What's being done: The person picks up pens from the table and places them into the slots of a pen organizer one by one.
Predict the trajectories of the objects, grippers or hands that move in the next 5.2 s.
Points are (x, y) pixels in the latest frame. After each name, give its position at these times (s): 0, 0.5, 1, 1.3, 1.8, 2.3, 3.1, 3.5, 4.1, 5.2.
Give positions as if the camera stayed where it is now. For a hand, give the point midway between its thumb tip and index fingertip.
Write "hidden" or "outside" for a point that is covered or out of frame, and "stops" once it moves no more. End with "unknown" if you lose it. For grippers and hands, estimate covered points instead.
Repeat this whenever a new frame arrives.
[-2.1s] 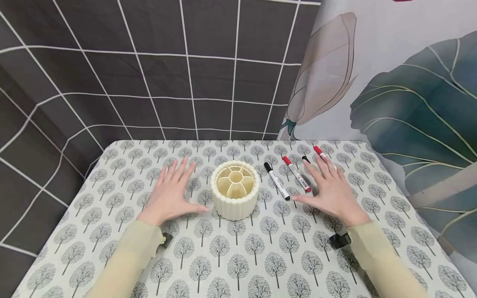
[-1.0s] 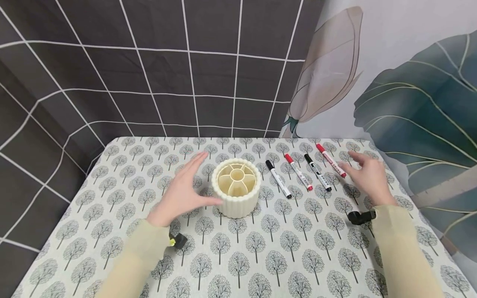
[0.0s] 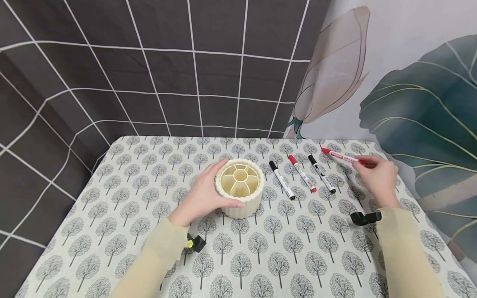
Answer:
red-capped marker: (341, 156) (347, 141) (337, 130) (325, 129) (304, 133) (278, 147) (257, 165) (253, 167) (243, 160) (243, 160)
left hand: (239, 180) (238, 180) (238, 180) (238, 179) (236, 180) (236, 180) (236, 180) (235, 180) (235, 180) (225, 185)
right hand: (360, 160) (375, 141) (369, 129) (358, 125) (335, 124) (303, 135) (264, 156) (258, 162) (264, 157) (313, 178)

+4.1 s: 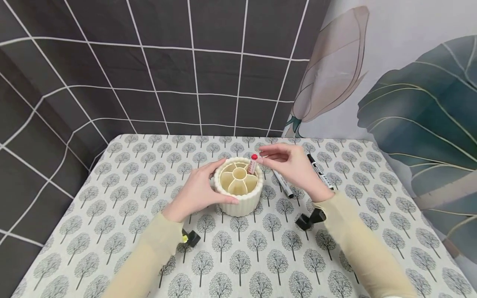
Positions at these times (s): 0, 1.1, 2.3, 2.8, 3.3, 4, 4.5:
red-capped marker: (301, 171) (301, 171) (299, 168) (302, 164) (310, 155) (306, 141) (287, 149)
left hand: (235, 178) (225, 184) (235, 178) stops
right hand: (263, 156) (311, 176) (312, 181) (320, 172) (328, 157) (332, 131) (310, 135)

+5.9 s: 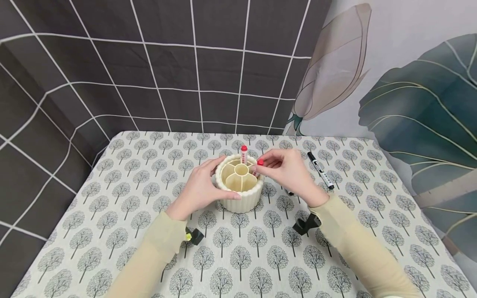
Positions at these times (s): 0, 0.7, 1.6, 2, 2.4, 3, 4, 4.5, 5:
red-capped marker: (258, 168) (252, 159) stops
black-capped marker: (320, 170) (320, 170) (320, 170) (319, 168) (319, 168) (322, 164) (318, 157) (311, 153) (304, 149)
left hand: (235, 175) (233, 175) (227, 183) (225, 185) (228, 177) (234, 177) stops
right hand: (259, 166) (305, 143) (332, 169) (330, 179) (332, 179) (339, 170) (338, 158) (333, 152) (330, 146)

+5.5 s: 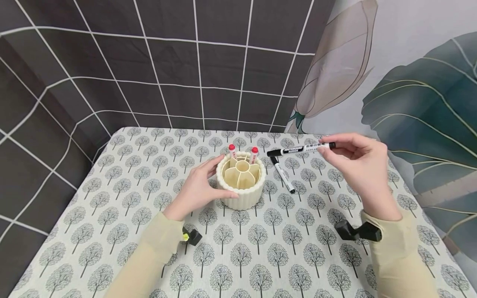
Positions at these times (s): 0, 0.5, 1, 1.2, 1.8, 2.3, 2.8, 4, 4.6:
black-capped marker: (301, 149) (287, 156) (277, 162) (273, 163) (266, 166) (261, 169) (259, 172) (258, 160) (258, 160)
right hand: (327, 144) (309, 150) (295, 155) (290, 157) (275, 159) (266, 165) (261, 168) (291, 180) (291, 184)

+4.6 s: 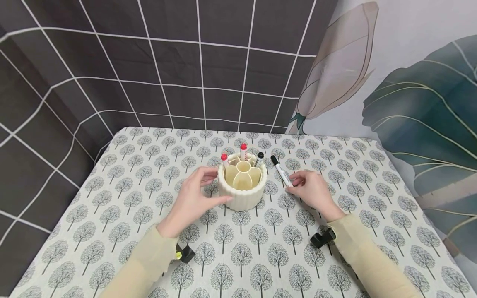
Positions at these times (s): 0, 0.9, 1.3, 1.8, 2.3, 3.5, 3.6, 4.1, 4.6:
black-capped marker: (282, 172) (289, 163) (301, 165) (305, 155) (302, 149) (269, 159) (267, 161) (260, 171) (256, 172)
left hand: (228, 185) (236, 175) stops
right hand: (292, 185) (306, 171) (319, 158) (330, 147) (331, 139) (284, 153) (281, 155) (269, 165) (265, 168)

